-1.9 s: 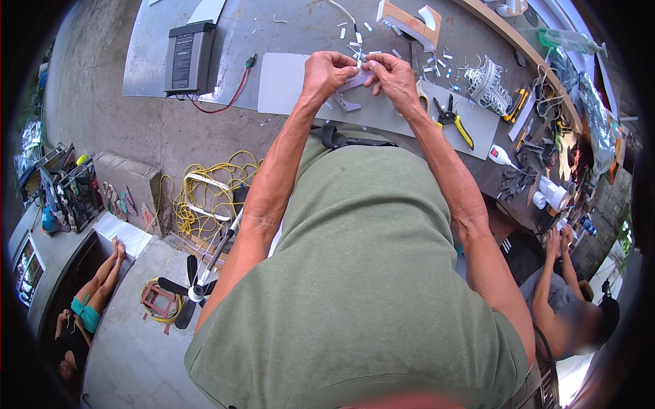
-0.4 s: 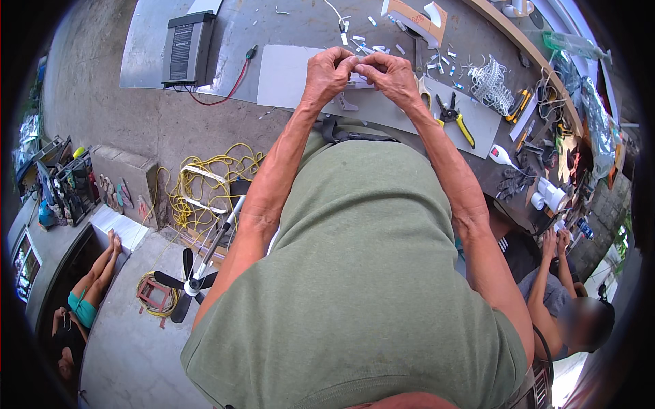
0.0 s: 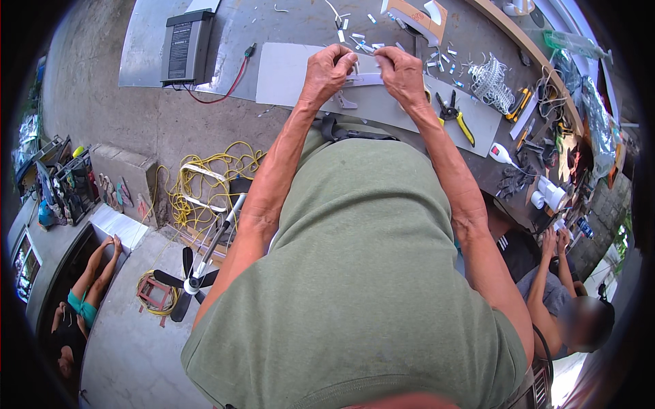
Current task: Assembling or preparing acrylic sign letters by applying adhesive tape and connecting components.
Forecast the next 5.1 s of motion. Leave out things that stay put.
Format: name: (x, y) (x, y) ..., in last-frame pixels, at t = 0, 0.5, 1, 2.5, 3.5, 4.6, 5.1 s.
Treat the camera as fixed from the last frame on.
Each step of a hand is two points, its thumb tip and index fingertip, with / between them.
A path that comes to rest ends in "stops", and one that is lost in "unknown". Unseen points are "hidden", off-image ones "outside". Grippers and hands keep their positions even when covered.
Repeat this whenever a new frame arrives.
short white LED strip: (362, 55) (359, 61) (361, 63) (369, 77) (365, 81) (367, 79) (373, 83)
thin white wire with dark tip: (333, 7) (333, 7) (333, 7) (333, 7) (333, 7) (333, 7) (379, 39)
white acrylic letter: (360, 80) (360, 80) (360, 80) (362, 86) (361, 89) (368, 87) (378, 86)
left hand: (353, 55)/(354, 59) (364, 56)/(365, 61) (360, 66)/(363, 60) (359, 81)/(356, 77) (357, 88)/(356, 81) (362, 87)/(362, 81) (362, 86)/(361, 82)
right hand: (376, 64)/(371, 60) (375, 60)/(354, 50) (384, 63)/(359, 52) (384, 84)/(379, 77) (378, 86)/(379, 81) (376, 87)/(375, 81) (412, 71)/(401, 63)

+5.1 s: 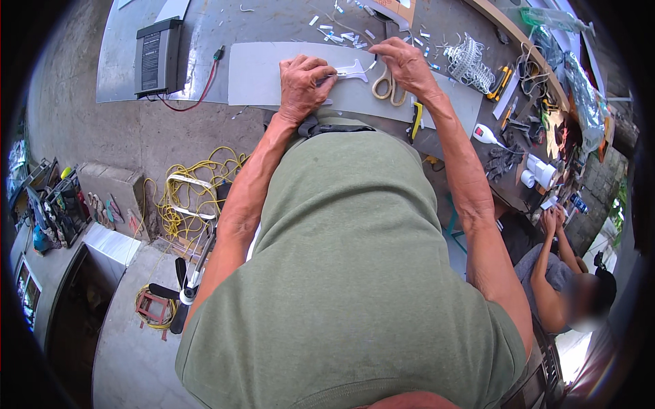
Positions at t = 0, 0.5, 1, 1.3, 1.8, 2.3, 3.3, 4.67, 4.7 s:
thin white wire with dark tip: (343, 26) (340, 25) (341, 26) (337, 28) (326, 46) (358, 30) (320, 40) (368, 29) (367, 30)
right hand: (386, 58)/(374, 51) (377, 70)/(373, 64) (374, 66)/(372, 61) (371, 70)/(370, 64) (373, 71)/(371, 66) (362, 72)/(367, 68) (366, 67)/(365, 60) (352, 78)/(350, 72) (352, 78)/(350, 72)

